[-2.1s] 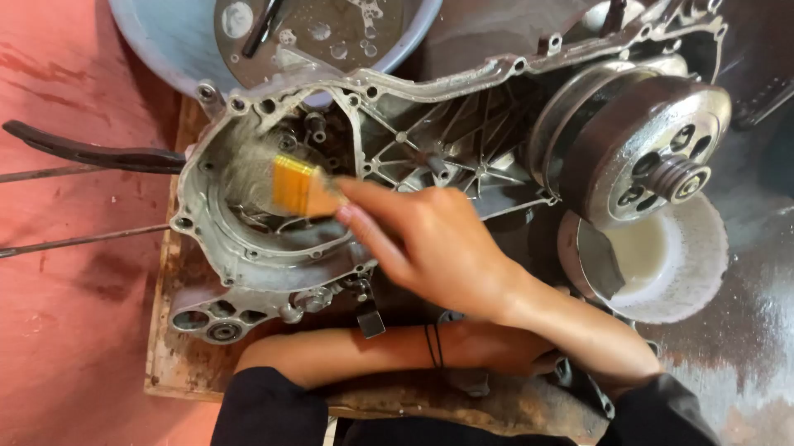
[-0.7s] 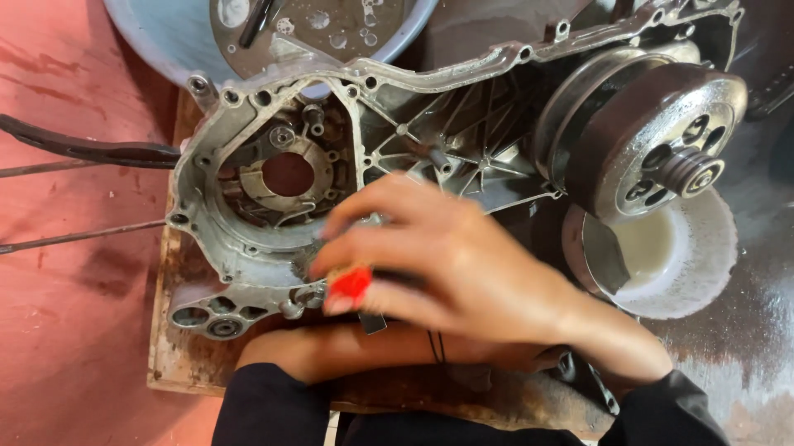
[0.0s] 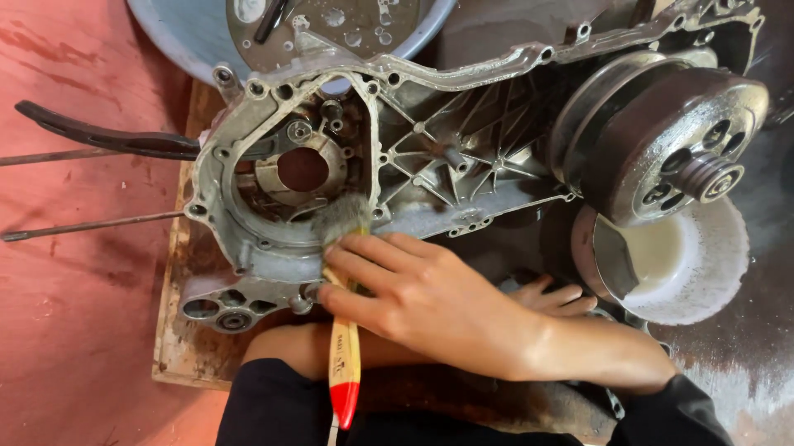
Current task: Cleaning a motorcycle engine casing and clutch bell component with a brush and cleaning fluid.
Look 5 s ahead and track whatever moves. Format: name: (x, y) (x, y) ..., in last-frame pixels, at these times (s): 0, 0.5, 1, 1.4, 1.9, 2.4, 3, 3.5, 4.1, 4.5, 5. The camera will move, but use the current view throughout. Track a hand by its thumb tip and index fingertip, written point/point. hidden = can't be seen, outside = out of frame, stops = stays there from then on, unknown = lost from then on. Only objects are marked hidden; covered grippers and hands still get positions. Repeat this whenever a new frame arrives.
wooden paintbrush with red tip: (345, 301) (348, 234) (337, 272) (342, 261) (341, 235) (331, 236) (327, 241) (324, 243) (320, 248) (316, 242) (317, 257)
right hand: (370, 306)/(334, 285) (362, 236)/(334, 211) (363, 273)/(329, 259) (358, 264)/(339, 252) (363, 227)/(342, 239) (332, 241)/(324, 233) (321, 237)/(316, 237) (328, 241)/(318, 240) (327, 250)/(313, 246) (314, 238)/(305, 240) (324, 255)/(316, 256)

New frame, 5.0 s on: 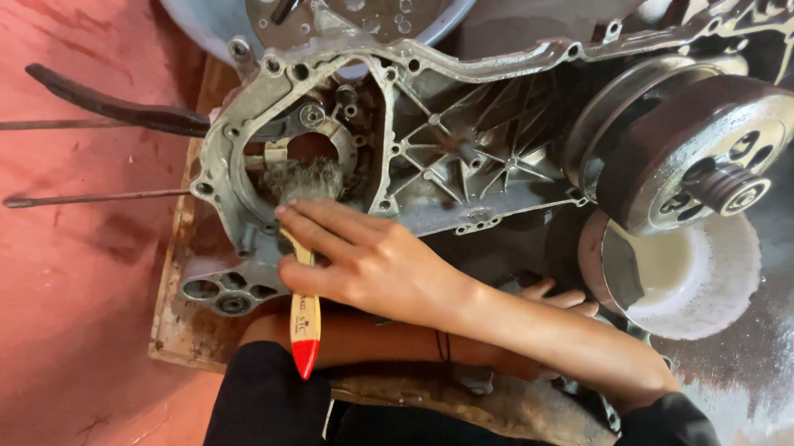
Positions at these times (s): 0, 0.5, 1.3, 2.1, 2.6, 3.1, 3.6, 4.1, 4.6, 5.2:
wooden paintbrush with red tip: (305, 263) (324, 251) (333, 236) (343, 224) (335, 261) (341, 228) (358, 217) (353, 230) (320, 294) (335, 296)
right hand: (313, 261)/(304, 262) (329, 252)/(321, 249) (337, 239)/(325, 229) (348, 232)/(334, 221) (350, 245)/(328, 239) (347, 233)/(338, 225) (356, 221)/(340, 218) (348, 248)/(335, 233) (329, 278)/(320, 275) (342, 294)/(327, 284)

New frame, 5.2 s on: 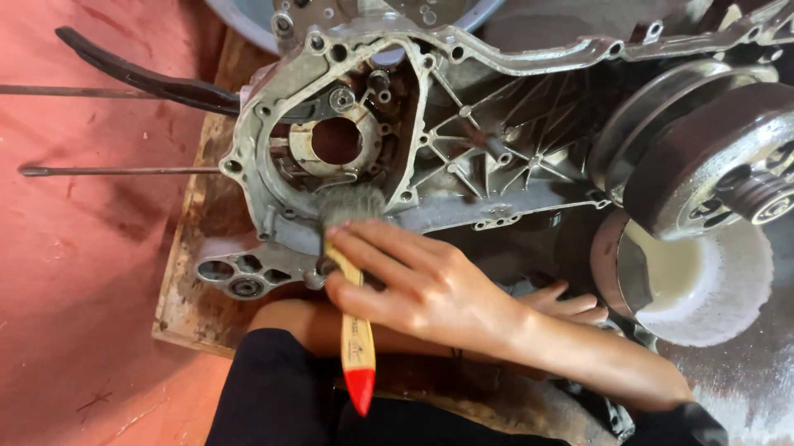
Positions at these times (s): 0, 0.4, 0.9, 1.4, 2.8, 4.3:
wooden paintbrush with red tip: (352, 287) (352, 293) (360, 260) (375, 235) (481, 194) (499, 206)
left hand: (531, 339)/(583, 317) (490, 339)/(529, 317) (518, 353)/(561, 323) (552, 368)/(601, 327) (576, 366)/(601, 345) (464, 286)/(478, 245)
right hand: (359, 287)/(346, 275) (361, 288)/(328, 265) (350, 269)/(345, 236) (355, 254)/(364, 230) (460, 192)/(453, 151) (492, 220)/(509, 225)

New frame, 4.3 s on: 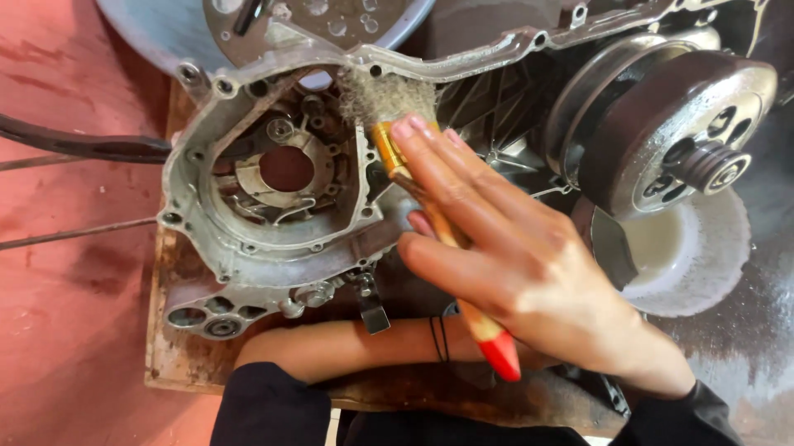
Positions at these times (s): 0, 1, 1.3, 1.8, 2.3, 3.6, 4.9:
wooden paintbrush with red tip: (437, 217) (447, 199) (456, 210) (573, 188) (610, 160) (602, 176) (570, 176)
left hand: (439, 290)/(451, 244) (495, 257)/(482, 240) (489, 250)/(483, 228) (565, 352)/(600, 311) stops
right hand: (432, 232)/(449, 234) (415, 210)/(419, 211) (435, 239)/(430, 230) (523, 181)/(536, 119) (535, 147)/(585, 104) (564, 138)/(573, 98) (536, 140)/(543, 102)

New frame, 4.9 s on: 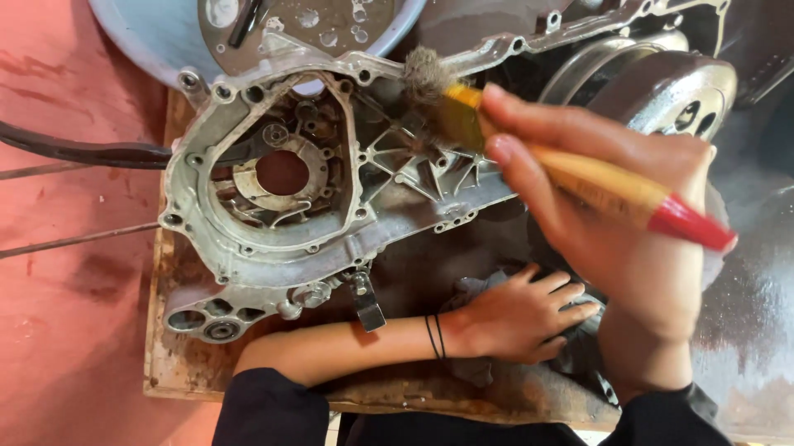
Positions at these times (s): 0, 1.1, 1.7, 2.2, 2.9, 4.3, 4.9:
wooden paintbrush with red tip: (546, 155) (575, 141) (502, 201) (498, 188) (450, 274) (415, 286) (435, 216)
left hand: (558, 346)/(592, 303) (561, 347)/(594, 308) (564, 356)/(595, 321) (562, 361)/(593, 325) (560, 367)/(585, 322) (591, 248)/(610, 233) (491, 289)/(497, 264)
right hand: (513, 123)/(517, 88) (523, 139)/(533, 94) (476, 200)/(472, 163) (455, 199)/(459, 179) (442, 300)/(428, 271) (398, 290)/(420, 270) (406, 251)/(440, 236)

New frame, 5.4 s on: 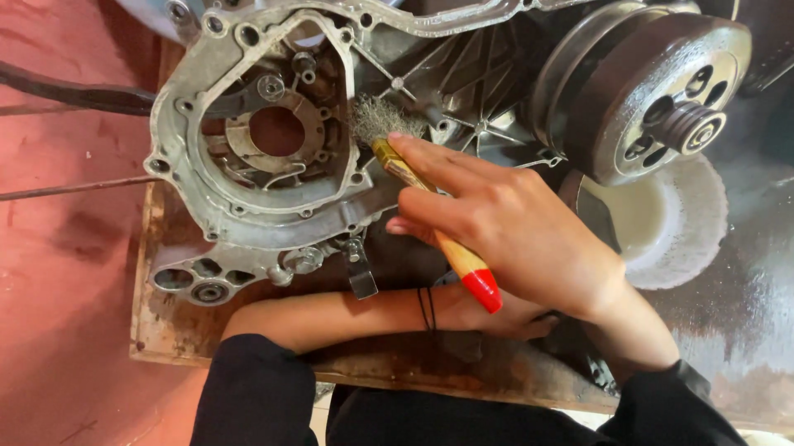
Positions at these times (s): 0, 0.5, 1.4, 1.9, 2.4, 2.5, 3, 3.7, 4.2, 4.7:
wooden paintbrush with red tip: (424, 201) (426, 190) (435, 223) (430, 185) (435, 227) (431, 212) (416, 258) (443, 245) (445, 247) (491, 200)
left hand: (559, 323)/(584, 282) (553, 314)/(581, 285) (454, 250)/(453, 223) (428, 252)/(433, 204) (443, 255)/(443, 219) (435, 255)/(436, 222) (503, 203)/(517, 168) (528, 227)/(558, 209) (480, 249)/(488, 235) (524, 253)/(541, 242)
right hand: (407, 229)/(430, 207) (400, 216)/(427, 196) (415, 238)/(435, 211) (418, 208)/(453, 191) (408, 237)/(439, 216) (404, 246)/(435, 224) (426, 272)/(427, 254) (476, 276)/(437, 244) (448, 266)/(449, 229) (487, 231)/(473, 199)

